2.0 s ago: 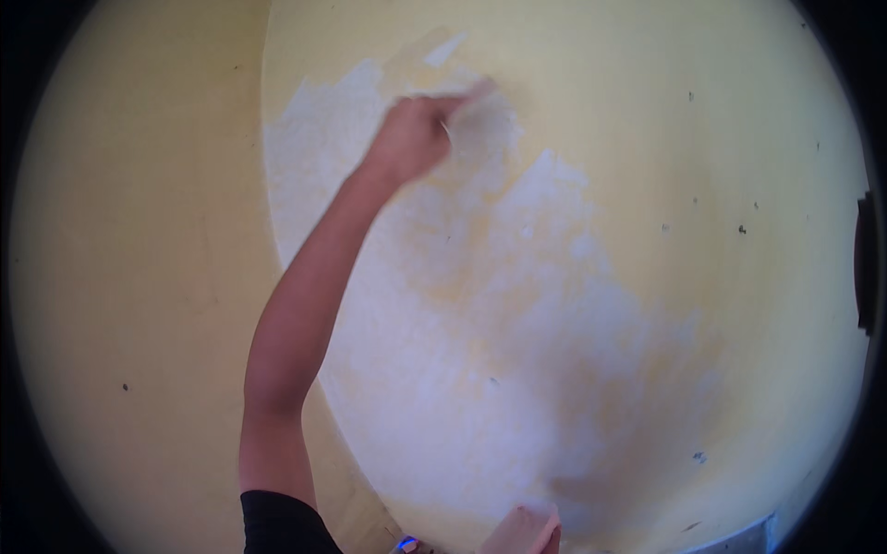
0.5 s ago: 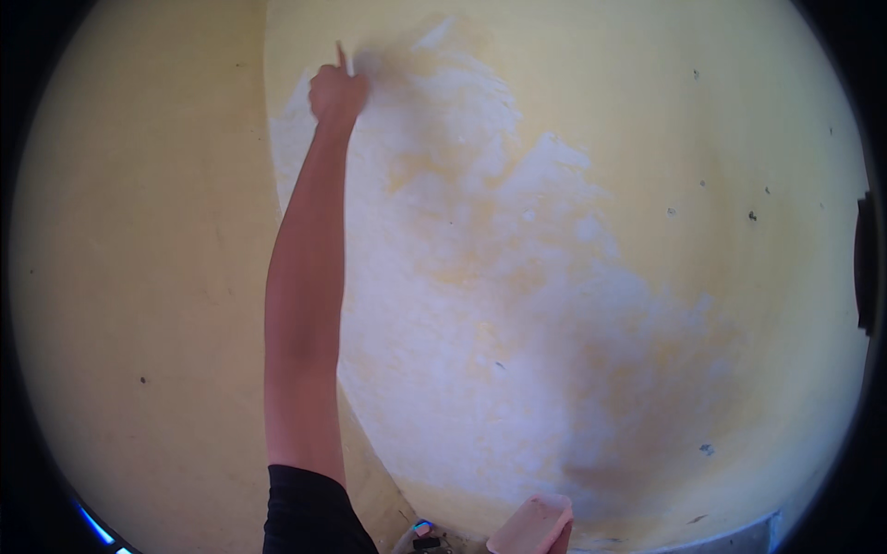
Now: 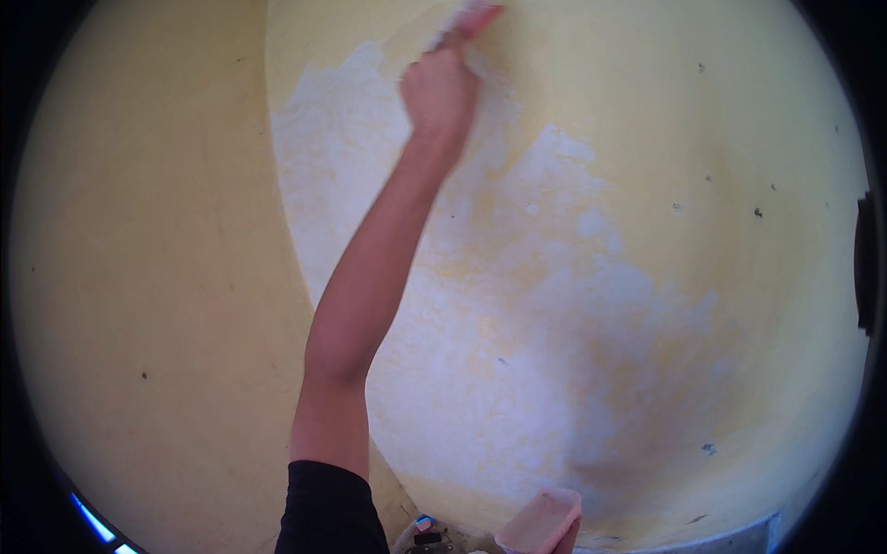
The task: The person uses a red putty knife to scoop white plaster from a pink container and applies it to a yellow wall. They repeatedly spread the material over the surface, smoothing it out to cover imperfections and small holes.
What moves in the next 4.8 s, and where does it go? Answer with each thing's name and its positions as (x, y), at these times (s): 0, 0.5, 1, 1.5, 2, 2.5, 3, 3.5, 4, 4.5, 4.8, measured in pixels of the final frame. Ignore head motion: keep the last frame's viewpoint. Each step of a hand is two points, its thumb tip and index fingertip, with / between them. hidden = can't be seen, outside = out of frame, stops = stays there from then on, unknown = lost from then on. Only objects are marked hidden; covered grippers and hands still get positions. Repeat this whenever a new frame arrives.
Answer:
red putty knife: (468, 25) (375, 70) (532, 87) (498, 142) (430, 42) (465, 80) (355, 71) (564, 230) (515, 499) (517, 492) (520, 504)
pink plaster container: (539, 522) (537, 523) (531, 524) (529, 526) (525, 527) (520, 527) (527, 528) (538, 517) (533, 510) (542, 506) (540, 508)
left hand: (450, 67)/(456, 38) (372, 107)/(378, 86) (489, 119)/(512, 93) (465, 179)/(484, 140) (432, 78)/(436, 53) (457, 130)/(465, 91) (367, 111)/(361, 90) (520, 269)/(535, 233) (505, 499)/(506, 494) (502, 510)/(501, 501) (511, 523)/(514, 510)
right hand: (579, 513)/(556, 500) (581, 511)/(557, 501) (575, 509)/(550, 502) (573, 511)/(546, 506) (570, 510)/(542, 509) (564, 510)/(535, 505) (570, 510)/(541, 500) (583, 500)/(555, 485) (573, 497)/(543, 486) stops

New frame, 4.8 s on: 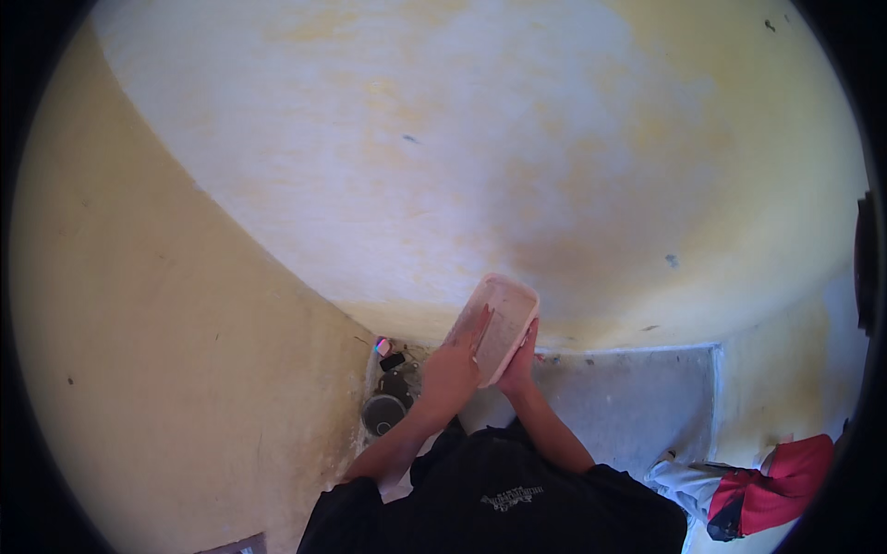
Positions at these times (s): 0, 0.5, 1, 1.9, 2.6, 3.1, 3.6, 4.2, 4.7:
red putty knife: (474, 330) (489, 338) (463, 317) (457, 320) outside hidden hidden hidden hidden
pink plaster container: (496, 328) (496, 331) (505, 323) (516, 333) (524, 332) (544, 338) (563, 345) (602, 331) (623, 315)
left hand: (470, 356)/(469, 339) (474, 354)/(471, 338) (444, 329)/(451, 321) (432, 329)/(442, 324) outside unknown
right hand: (537, 319)/(500, 302) (537, 322)/(498, 306) (550, 314)/(512, 295) (568, 307)/(521, 288) (575, 311)/(535, 293) unknown

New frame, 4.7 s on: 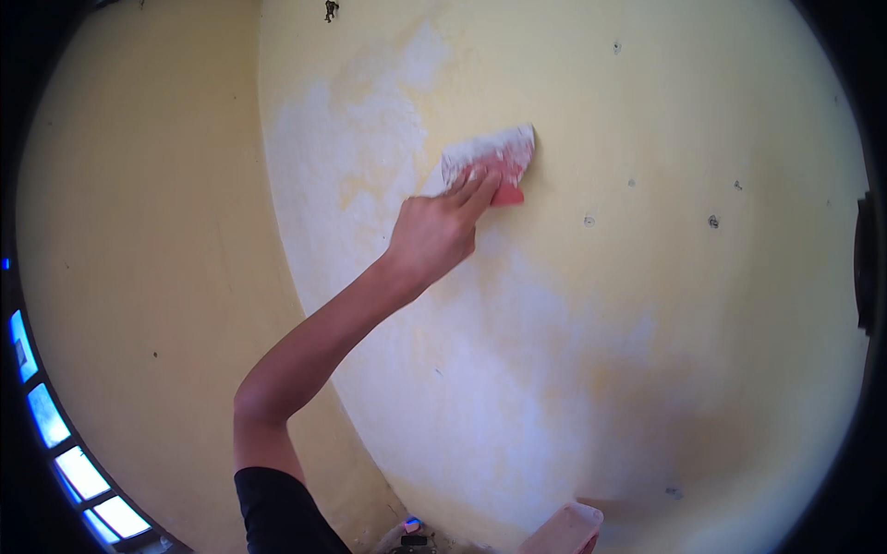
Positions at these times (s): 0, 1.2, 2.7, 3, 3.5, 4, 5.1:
red putty knife: (489, 166) (462, 192) (343, 194) (519, 173) (476, 257) (412, 193) (421, 206)
pink plaster container: (563, 530) outside outside outside outside outside (532, 548)
left hand: (451, 196)/(483, 157) (448, 235)/(472, 193) (355, 216)/(353, 194) (515, 222)/(527, 173) (455, 298)/(463, 265) (411, 232)/(411, 207) (422, 251)/(422, 210)
right hand: (595, 527)/(572, 521) (593, 546)/(565, 536) outside outside outside/(582, 551) (617, 534)/(585, 528) (580, 526)/(546, 516)

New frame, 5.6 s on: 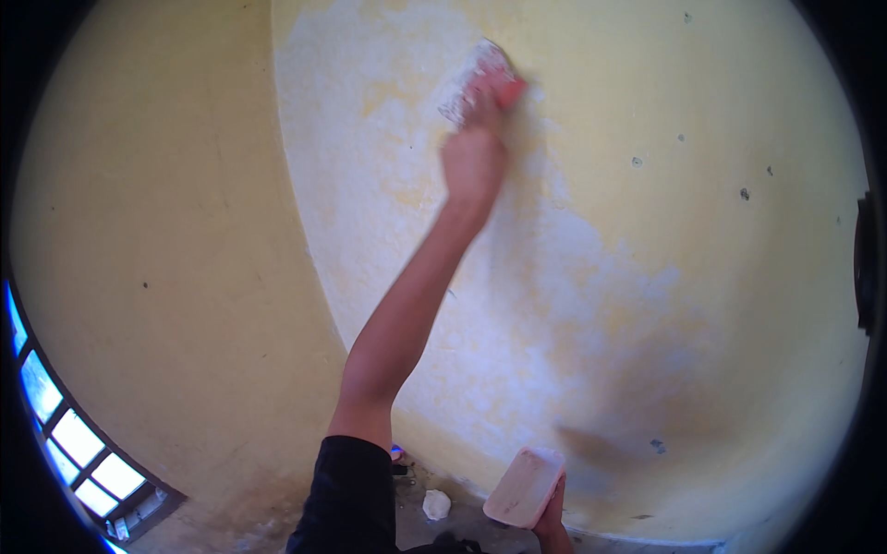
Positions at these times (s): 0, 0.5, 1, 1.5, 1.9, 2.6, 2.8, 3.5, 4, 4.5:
red putty knife: (482, 84) (389, 94) (612, 128) (521, 119) (447, 309) (469, 444) (462, 442) (460, 451) (443, 405) (460, 404)
pink plaster container: (524, 488) (524, 494) (536, 497) (538, 493) (544, 489) (495, 455) (497, 453) (513, 454) (499, 451) (492, 458)
left hand: (489, 145)/(489, 96) (401, 130)/(404, 111) (583, 179)/(602, 128) (511, 172)/(523, 129) (443, 344)/(443, 334) (448, 439)/(459, 438) (445, 441)/(455, 437) (439, 450)/(447, 446) (429, 396)/(429, 397) (457, 394)/(454, 391)
right hand: (567, 472)/(537, 460) (565, 477)/(533, 465) (573, 483)/(545, 471) (574, 479)/(547, 467) (580, 481)/(556, 467) (531, 435)/(500, 426) (533, 432)/(503, 421) (545, 440)/(518, 430) (537, 425)/(503, 421) (527, 430)/(499, 429)

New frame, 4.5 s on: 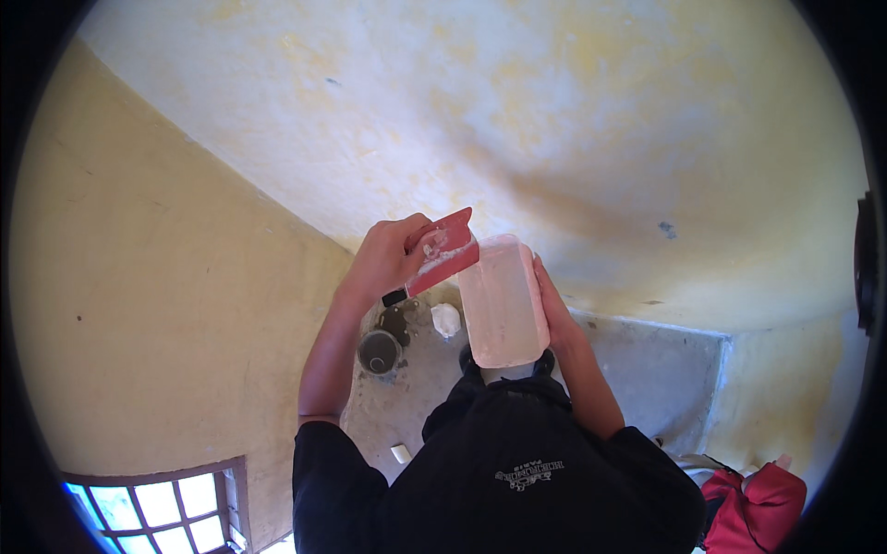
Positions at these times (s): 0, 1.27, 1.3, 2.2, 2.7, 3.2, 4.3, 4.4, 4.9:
red putty knife: (441, 252) (441, 288) (443, 289) hidden hidden outside outside outside hidden
pink plaster container: (502, 302) (488, 267) (491, 274) (547, 328) (559, 311) (583, 313) (571, 316) (569, 318) (579, 316)
left hand: (432, 240)/(427, 236) (424, 268)/(432, 272) (423, 271)/(432, 272) unknown
right hand: (535, 258)/(499, 259) (522, 233)/(486, 233) (525, 236)/(489, 234) (597, 302)/(559, 282) (602, 280)/(567, 268) (608, 284)/(572, 280) (599, 288)/(562, 289) (598, 289)/(560, 291) (595, 292)/(556, 296)

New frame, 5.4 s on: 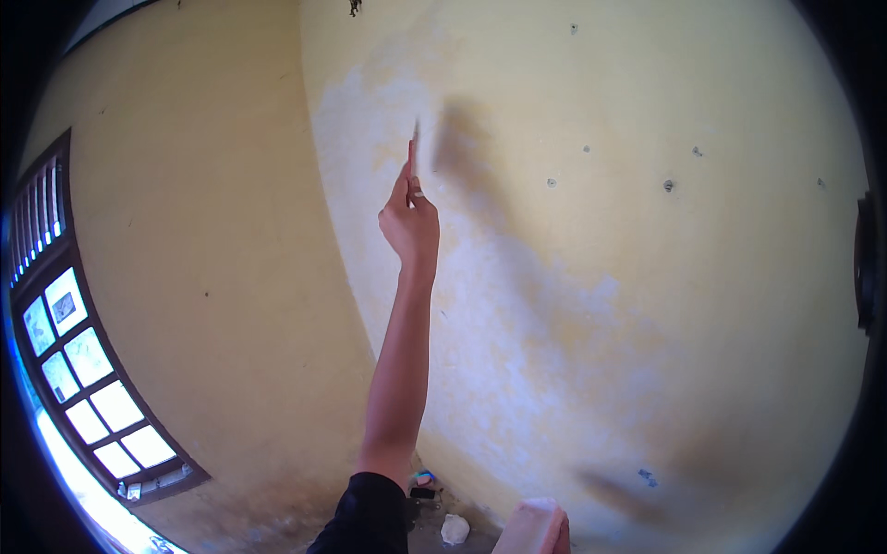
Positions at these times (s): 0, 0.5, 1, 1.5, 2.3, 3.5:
red putty knife: (416, 152) (392, 181) (488, 147) (482, 147) (498, 82) (515, 43)
left hand: (423, 200)/(424, 167) (387, 206)/(391, 205) (461, 196)/(471, 166) (474, 201)/(476, 161) (493, 123)/(496, 113) (499, 80)/(502, 62)

